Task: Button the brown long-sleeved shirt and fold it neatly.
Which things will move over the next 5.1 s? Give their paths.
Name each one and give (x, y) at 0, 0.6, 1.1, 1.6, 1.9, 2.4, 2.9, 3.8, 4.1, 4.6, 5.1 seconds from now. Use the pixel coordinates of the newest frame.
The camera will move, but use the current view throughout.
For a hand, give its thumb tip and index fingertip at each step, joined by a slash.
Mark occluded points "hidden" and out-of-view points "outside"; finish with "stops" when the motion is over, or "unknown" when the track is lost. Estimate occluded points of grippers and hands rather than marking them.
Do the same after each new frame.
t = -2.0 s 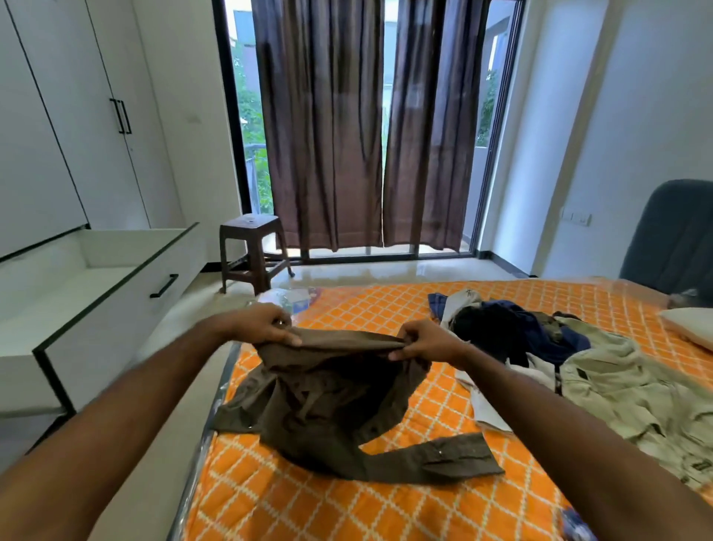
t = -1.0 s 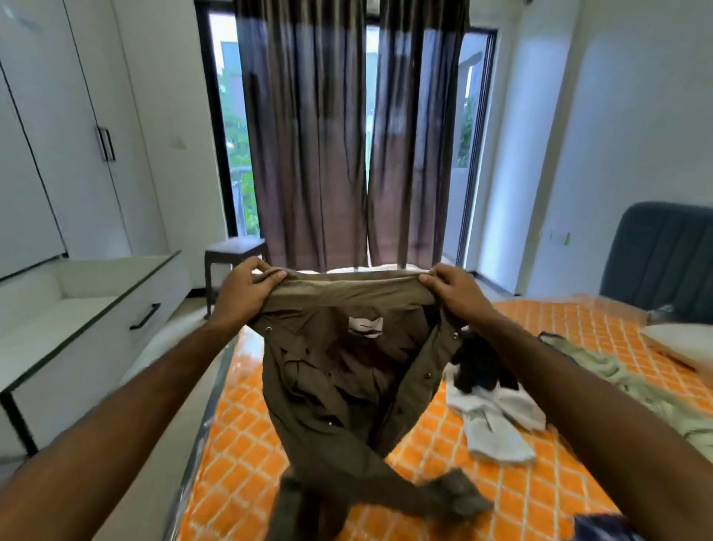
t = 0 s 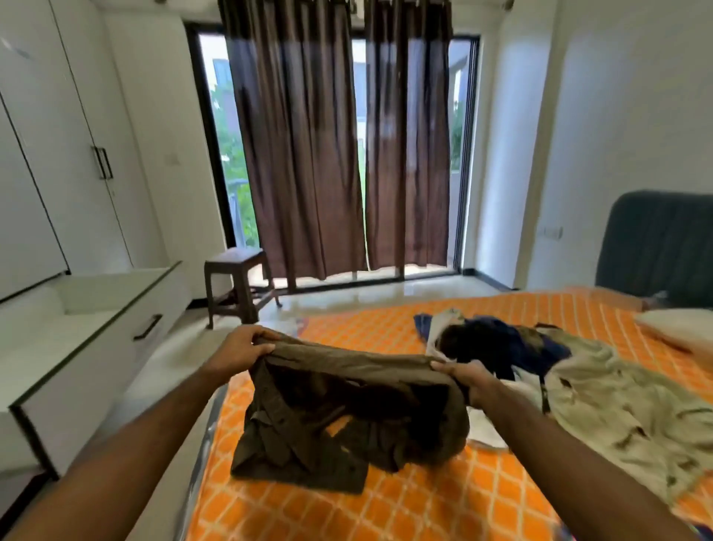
brown long-sleeved shirt: (351, 399) (349, 430) (348, 431) (346, 439) (342, 440) (344, 439) (340, 436) (350, 222) (347, 231) (321, 223) (340, 206)
left hand: (272, 351)/(279, 344) (262, 381)/(253, 378) (258, 379)/(251, 379) (261, 416)/(280, 405) (249, 443)/(272, 443) (268, 416)/(285, 429) (261, 406)/(280, 418) (291, 59)/(284, 62) (288, 89)/(283, 88) (282, 56)/(278, 42) (282, 5)/outside
right hand: (429, 373)/(440, 374) (427, 383)/(444, 377) (429, 388)/(430, 386) (430, 401)/(405, 397) (402, 427)/(374, 420) (409, 403)/(391, 397) (420, 384)/(418, 394) (419, 116)/(402, 118) (434, 89)/(415, 90) (385, 70)/(391, 50) (407, 46)/(390, 26)

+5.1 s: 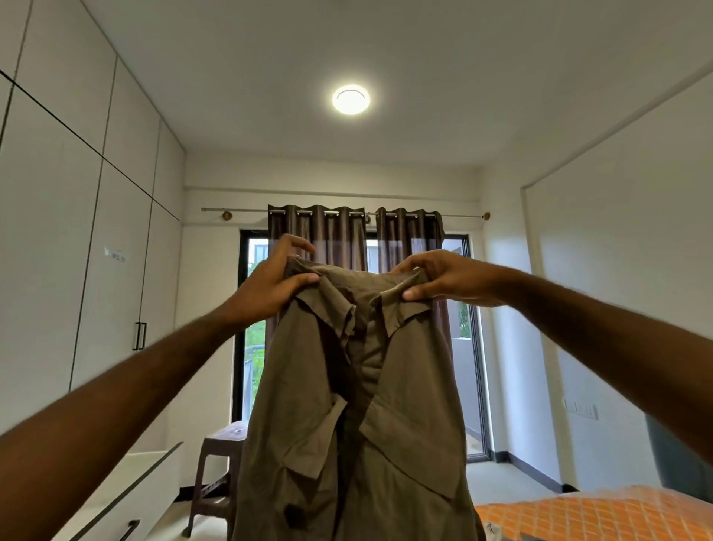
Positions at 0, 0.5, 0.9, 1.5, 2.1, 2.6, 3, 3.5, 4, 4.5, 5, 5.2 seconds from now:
brown long-sleeved shirt: (356, 424) (375, 477) outside outside outside outside outside outside outside outside outside outside
left hand: (319, 274)/(316, 250) (341, 318)/(342, 300) outside outside outside outside outside outside outside outside outside outside
right hand: (409, 297)/(396, 280) (418, 314)/(418, 312) (415, 518)/(420, 505) outside outside outside outside outside outside outside outside outside

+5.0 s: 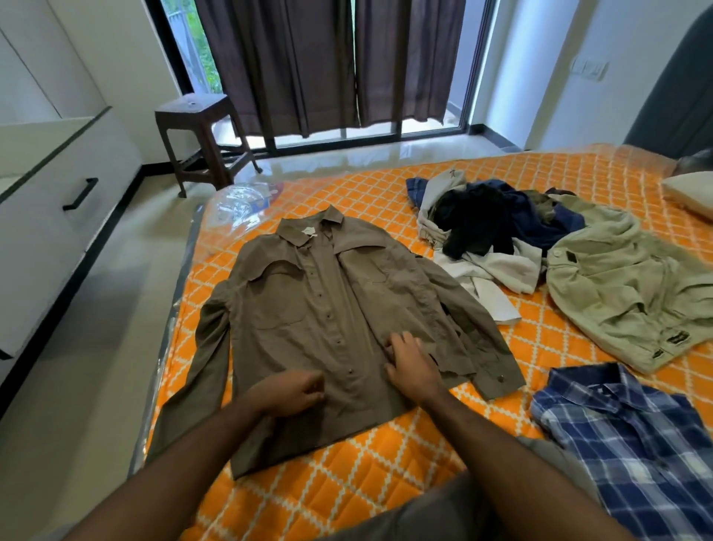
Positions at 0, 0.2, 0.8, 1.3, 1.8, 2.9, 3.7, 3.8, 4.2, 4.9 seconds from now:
brown long-sleeved shirt: (336, 323) (337, 317) (347, 310) (339, 312) (342, 310) stops
left hand: (322, 396)/(316, 392) (359, 356)/(360, 346) (390, 276)/(391, 286) (351, 292)/(356, 301) (365, 314)/(360, 324) (343, 353)/(348, 347) (358, 368)/(345, 369) (358, 368)/(346, 362) (352, 368)/(354, 346) (349, 362)/(350, 354)
right hand: (386, 365)/(388, 350) (397, 349)/(403, 334) (465, 282)/(459, 279) (434, 341)/(437, 330) (480, 337)/(480, 326) (386, 343)/(383, 350) (400, 364)/(404, 360) (400, 362)/(407, 353) (376, 359)/(387, 355) (360, 364)/(363, 363)

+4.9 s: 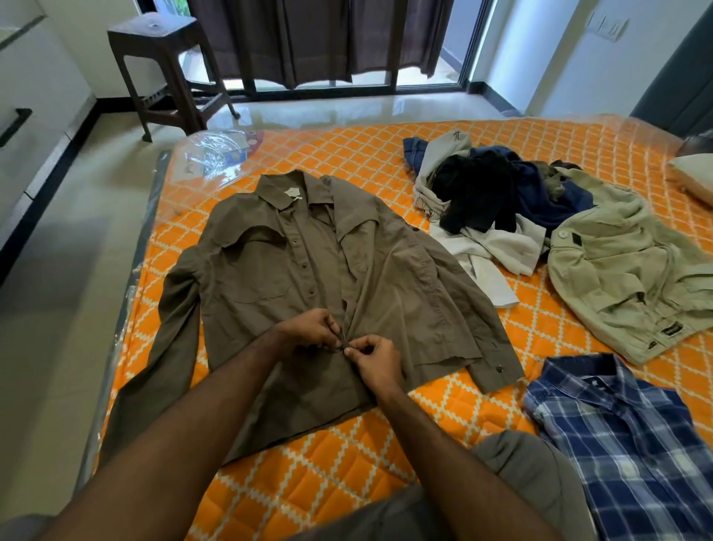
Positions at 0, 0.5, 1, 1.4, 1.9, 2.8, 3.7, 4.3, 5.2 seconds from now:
brown long-sleeved shirt: (329, 296) (328, 295) (327, 295) (326, 295) (325, 301) (317, 307) (319, 341) stops
left hand: (333, 347)/(335, 338) (331, 345)/(335, 341) (331, 345)/(333, 333) (331, 348)/(330, 334) (335, 350)/(336, 324) (290, 431)/(298, 414) (326, 371)/(296, 364) (307, 372)/(290, 363) (309, 375)/(305, 378)
right hand: (346, 349)/(349, 348) (344, 348)/(344, 347) (344, 350)/(343, 349) (347, 349)/(345, 346) (348, 367)/(345, 355) (365, 404)/(336, 389) (322, 365)/(344, 345) (335, 370)/(333, 366) (314, 375)/(318, 372)

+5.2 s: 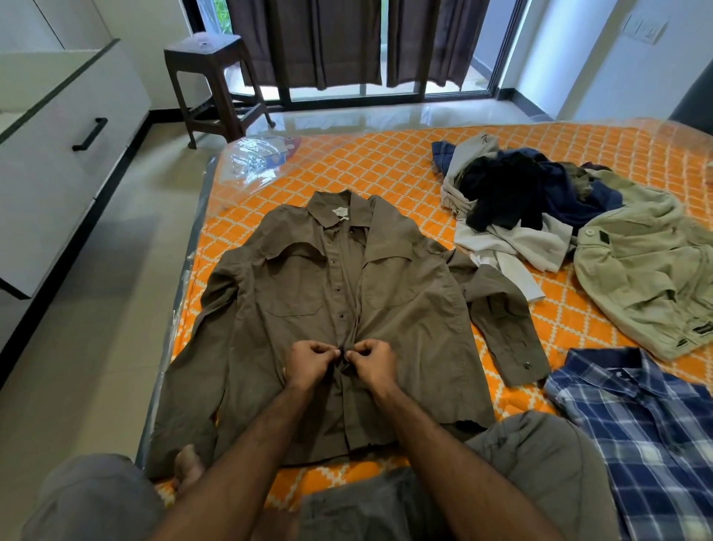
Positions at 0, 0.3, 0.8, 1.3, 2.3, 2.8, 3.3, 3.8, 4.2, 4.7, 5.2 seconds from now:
left hand: (341, 353)/(338, 355) (340, 357)/(340, 355) (324, 354)/(333, 354) (345, 316)/(333, 323) (339, 316)/(340, 315) (341, 320)/(342, 317) (326, 285)/(331, 283) (347, 289)/(330, 282) (342, 288)/(332, 284) (337, 292)/(336, 290) (338, 294)/(338, 291)
right hand: (346, 353)/(350, 351) (345, 355)/(343, 356) (349, 344)/(348, 354) (355, 316)/(368, 314) (341, 319)/(344, 316) (345, 322)/(345, 317) (348, 273)/(362, 277) (358, 286)/(362, 285) (353, 284)/(356, 281) (344, 290)/(345, 289) (342, 296)/(342, 293)

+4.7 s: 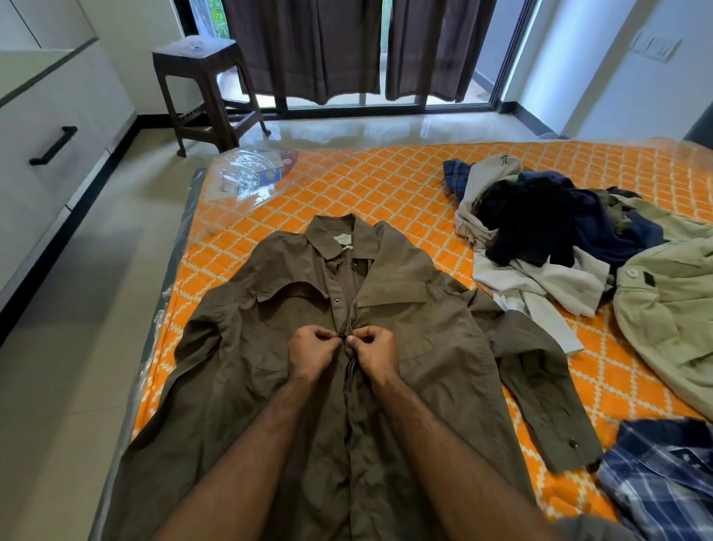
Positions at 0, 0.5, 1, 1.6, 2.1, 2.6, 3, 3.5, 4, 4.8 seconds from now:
brown long-sleeved shirt: (350, 385) (348, 384) (348, 374) (351, 368) stops
left hand: (340, 341)/(339, 339) (342, 343)/(341, 340) (329, 294)/(333, 290) (339, 291)/(317, 295) (336, 285)/(329, 288) (335, 294)/(332, 292) (333, 301)/(324, 296) (337, 303)/(322, 301) (336, 303)/(319, 302) (329, 296)/(324, 292)
right hand: (348, 339)/(350, 337) (347, 345)/(346, 342) (356, 289)/(353, 289) (365, 298)/(387, 288) (364, 282)/(361, 282) (350, 301)/(349, 297) (344, 305)/(345, 300) (346, 308)/(347, 301) (346, 311)/(350, 299) (350, 292)/(349, 296)

